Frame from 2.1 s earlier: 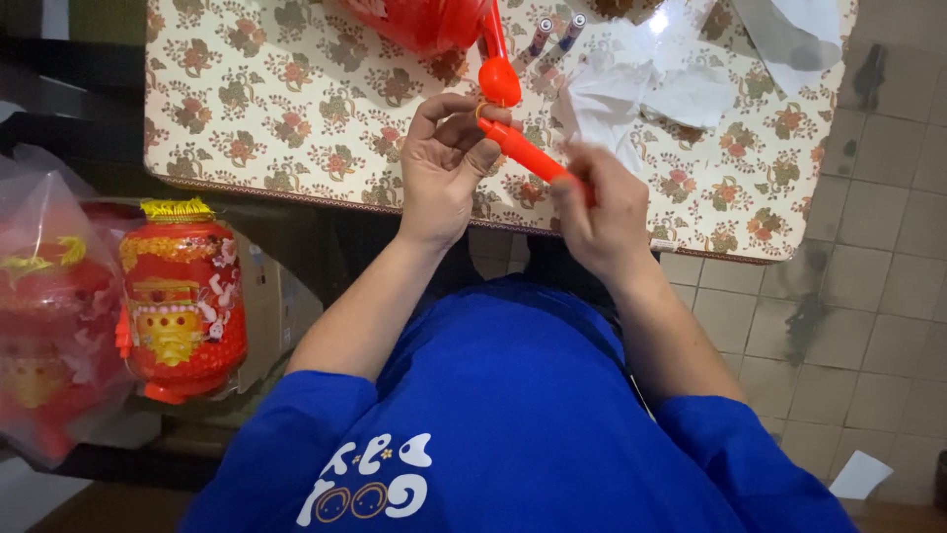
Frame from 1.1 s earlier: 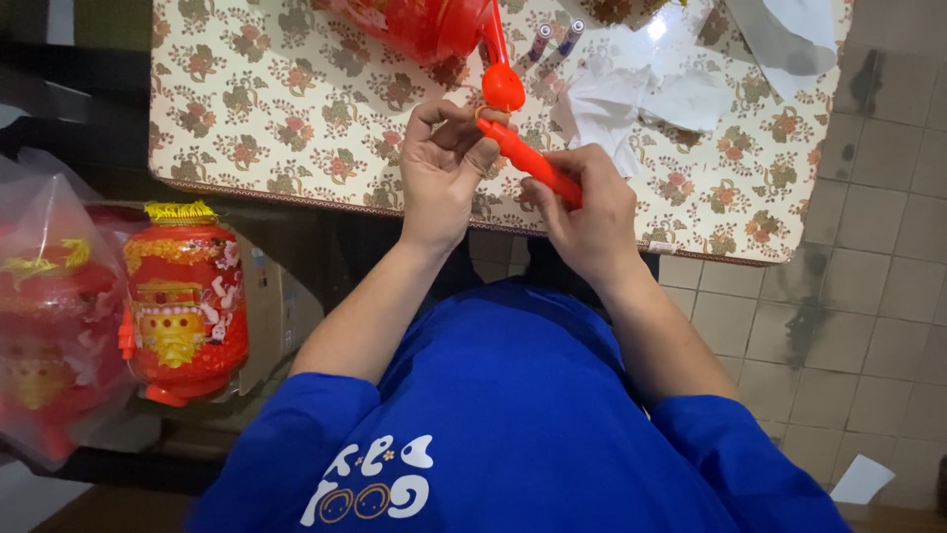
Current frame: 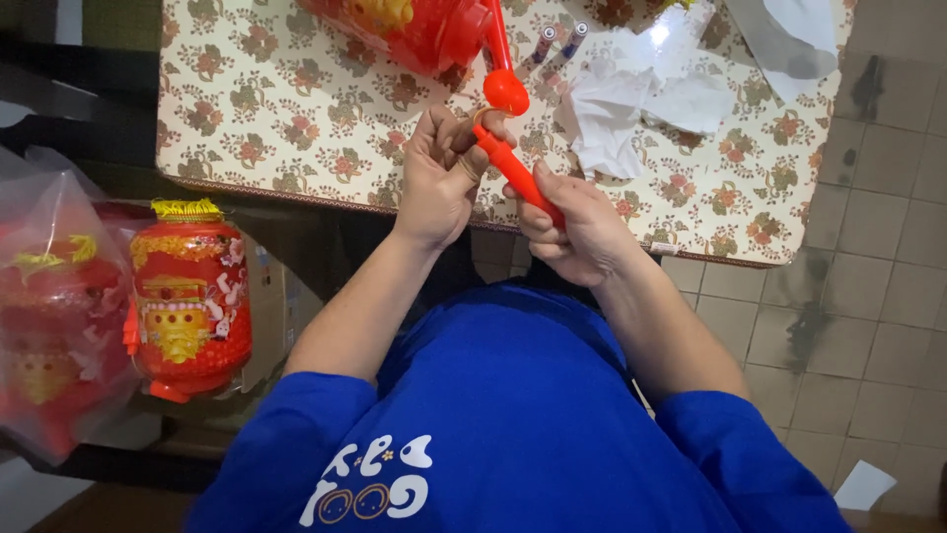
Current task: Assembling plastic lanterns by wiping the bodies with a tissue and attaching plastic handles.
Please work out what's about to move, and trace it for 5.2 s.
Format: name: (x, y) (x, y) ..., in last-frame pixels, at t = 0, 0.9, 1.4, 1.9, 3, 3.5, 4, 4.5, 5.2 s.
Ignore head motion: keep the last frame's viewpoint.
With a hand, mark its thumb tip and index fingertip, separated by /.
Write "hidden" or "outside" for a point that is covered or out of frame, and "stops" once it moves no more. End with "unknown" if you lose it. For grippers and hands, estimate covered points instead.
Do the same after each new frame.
red plastic lantern: (402, 25) (416, 7) outside outside outside outside hidden hidden outside
red plastic lantern handle: (521, 178) (529, 150) (506, 52) outside outside outside hidden hidden outside
red printed lantern with yellow tassel: (189, 303) (189, 303) (189, 303) (189, 303) (189, 303) (189, 303) (189, 303) (189, 303) (207, 192)
left hand: (489, 139)/(447, 144) (353, 51)/outside unknown
right hand: (537, 150)/(533, 202) (528, 167)/(519, 148) (510, 75)/(519, 32) outside outside outside unknown

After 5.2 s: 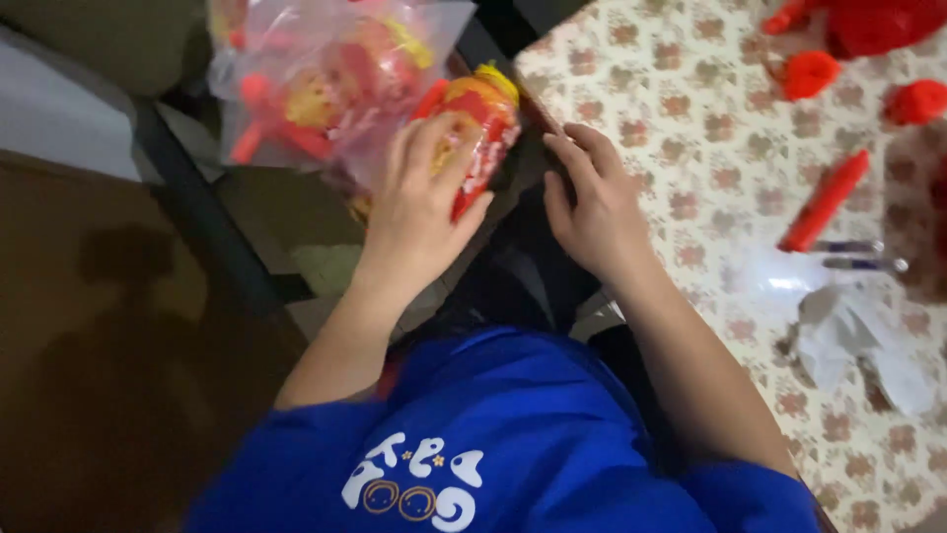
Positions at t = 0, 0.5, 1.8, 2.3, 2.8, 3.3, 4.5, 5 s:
red printed lantern with yellow tassel: (466, 141) (350, 195) (486, 95) (648, 116) (736, 108) stops
red plastic lantern handle: (429, 101) (343, 149) (612, 284) (698, 256) (712, 261) (697, 244) stops
left hand: (490, 199)/(479, 137) (402, 261)/(337, 177) (415, 82)/(416, 43) (591, 96)/(526, 47) (699, 218)/(705, 210) (695, 211)/(683, 226) (674, 207)/(682, 203) (682, 209)/(688, 206)
right hand: (550, 174)/(549, 135) (448, 193)/(439, 116) (597, 235)/(576, 209) (699, 236)/(687, 203) (714, 238)/(681, 252) (688, 250)/(685, 236) (697, 253)/(705, 239) (698, 250)/(697, 239)

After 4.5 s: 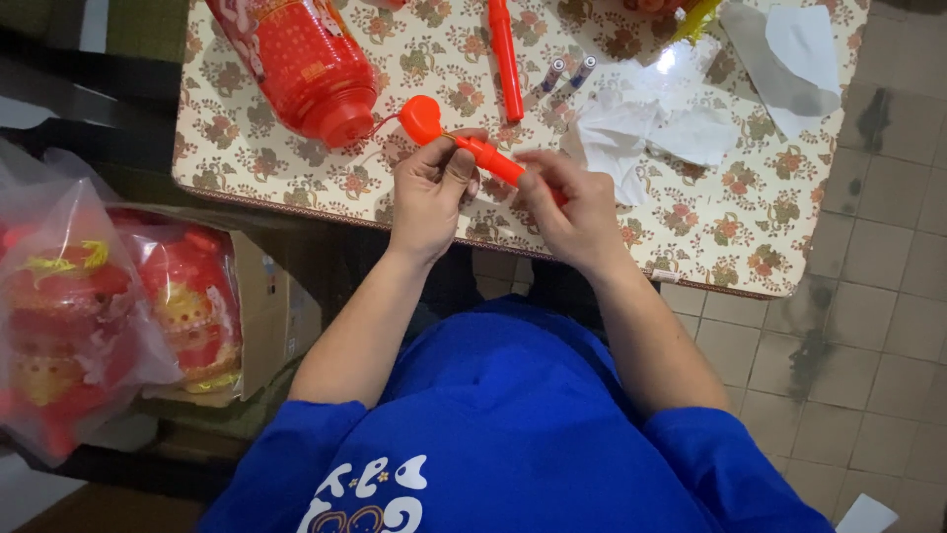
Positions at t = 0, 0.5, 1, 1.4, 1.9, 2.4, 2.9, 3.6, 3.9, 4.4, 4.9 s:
red plastic lantern handle: (513, 173) (513, 173) (526, 169) (521, 166) (563, 149) (496, 151) (491, 149) (503, 151) stops
red handle cap with hook: (471, 148) (473, 148) (474, 141) (475, 140) (500, 184) (493, 198) (493, 198) hidden hidden hidden hidden
blue and silver battery: (580, 74) (580, 74) (580, 74) (580, 74) (580, 74) (580, 74) (591, 78) (603, 82) (607, 83) (523, 140) (506, 143)
left hand: (472, 145)/(484, 133) (474, 145)/(487, 134) (478, 137)/(487, 148) (481, 130)/(485, 150) (504, 140)/(487, 190) (504, 153)/(508, 126) (509, 155)/(512, 127) (515, 160)/(515, 137) (523, 164)/(519, 133) (517, 160)/(518, 133) (518, 162)/(512, 138)
right hand: (515, 180)/(516, 161) (516, 176)/(512, 164) (513, 177)/(523, 152) (523, 173)/(525, 151) (561, 165)/(561, 131) (519, 160)/(526, 125) (546, 72)/(560, 58) (548, 124)/(539, 82) (579, 76)/(580, 43) (529, 136)/(520, 104) (516, 181)/(522, 113)

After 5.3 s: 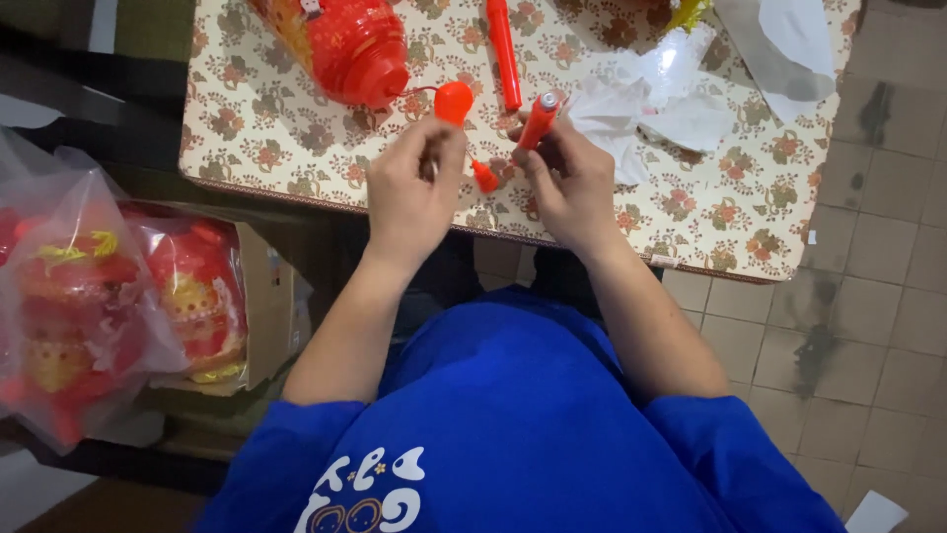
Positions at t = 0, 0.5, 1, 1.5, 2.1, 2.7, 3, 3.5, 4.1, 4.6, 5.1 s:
red plastic lantern handle: (537, 124) (534, 132) (517, 126) (525, 125) (524, 128) (537, 131) (541, 133) (542, 131) (529, 145) (519, 144) (515, 139)
red handle cap with hook: (484, 176) (483, 104) (508, 89) (495, 86) (494, 92) (495, 89) (500, 91) (502, 93) (489, 103) stops
left hand: (472, 142)/(466, 124) (490, 115)/(495, 86) (500, 97)/(520, 67) (505, 102)/(498, 52) (497, 105)/(497, 59) (497, 105)/(488, 56) (504, 105)/(494, 60) (509, 112)/(500, 66) (491, 121)/(484, 71) (492, 125)/(484, 71) (489, 125)/(473, 58)
right hand: (519, 148)/(521, 118) (523, 155)/(518, 125) (515, 157)/(514, 124) (528, 148)/(540, 111) (534, 149)/(545, 118) (541, 149)/(559, 121) (548, 149)/(564, 127) (549, 147)/(565, 124) (530, 159)/(537, 134) (523, 164)/(525, 155) (523, 156)/(514, 153)

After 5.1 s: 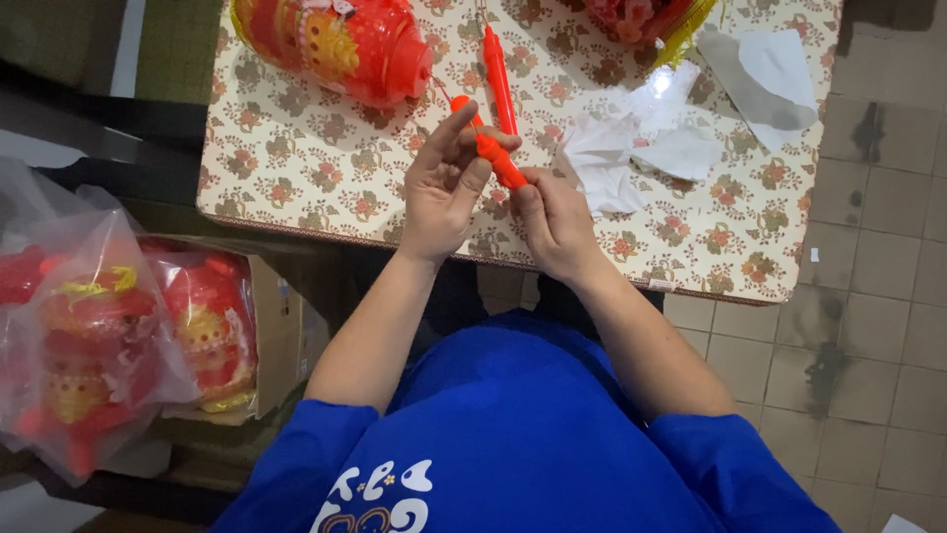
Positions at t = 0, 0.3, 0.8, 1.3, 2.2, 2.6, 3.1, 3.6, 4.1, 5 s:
red printed lantern with yellow tassel: (330, 41) (330, 41) (330, 41) (330, 41) (330, 41) (330, 41) (330, 41) (362, 66) (407, 146) (407, 160)
red plastic lantern handle: (511, 173) (514, 173) (520, 178) (515, 173) (522, 200) (524, 198) (529, 197) (539, 188) (526, 195) (531, 199)
red handle cap with hook: (487, 145) (491, 145) (493, 143) (495, 139) (502, 150) (503, 156) (507, 152) (523, 142) stops
left hand: (486, 162)/(468, 103) (488, 160)/(477, 106) (491, 157)/(478, 100) (497, 153)/(490, 103) (497, 168)/(451, 107) (494, 164)/(498, 152) (384, 132)/(371, 107) (323, 108)/(308, 17) (428, 204)/(349, 120) (500, 239)/(489, 193)
right hand: (518, 189)/(511, 185) (534, 179)/(517, 191) (508, 192)/(522, 182) (529, 183)/(510, 182) (534, 178)/(499, 188) (537, 181)/(504, 189) (540, 181)/(508, 184) (550, 170)/(516, 178) (534, 185)/(516, 156) (538, 184)/(521, 161)

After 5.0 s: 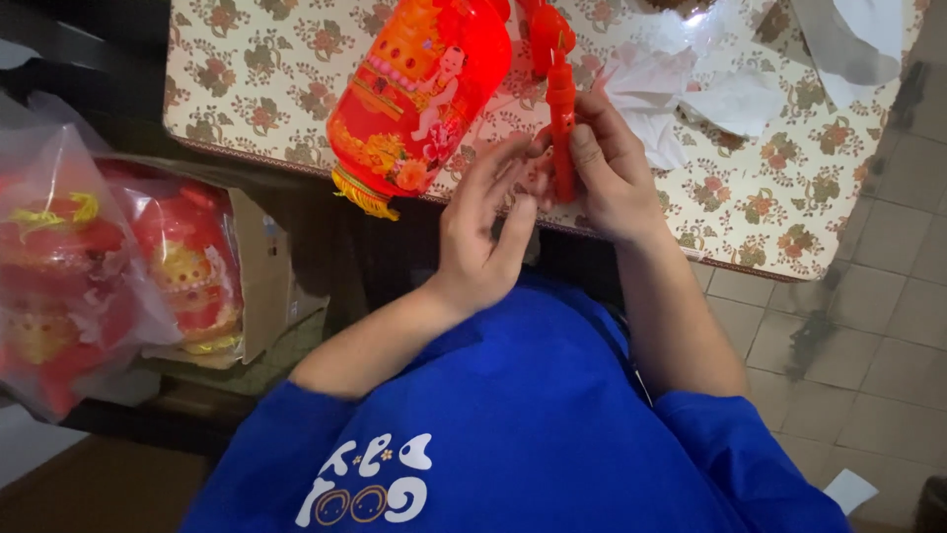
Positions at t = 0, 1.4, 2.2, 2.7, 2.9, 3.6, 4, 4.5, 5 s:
red plastic lantern handle: (562, 148) (562, 143) (571, 138) (585, 144) (577, 142) (564, 128) (570, 129) (578, 132) (592, 138)
red handle cap with hook: (561, 83) (540, 103) (535, 105) (535, 103) (535, 104) (536, 104) (534, 101) (538, 103) (522, 94)
left hand: (527, 196)/(518, 138) (536, 116)/(555, 93) (533, 116)/(551, 97) (535, 118)/(554, 96) (534, 117)/(552, 96) (536, 116)/(556, 99) (535, 114)/(554, 95) (542, 118)/(552, 91) (534, 102)/(530, 80)
right hand: (574, 131)/(554, 100) (556, 160)/(537, 143) (572, 142)/(567, 125) (561, 148)/(581, 123) (571, 145)/(565, 130) (565, 140)/(567, 116) (563, 137)/(569, 113) (558, 134)/(587, 109) (571, 127)/(595, 114)

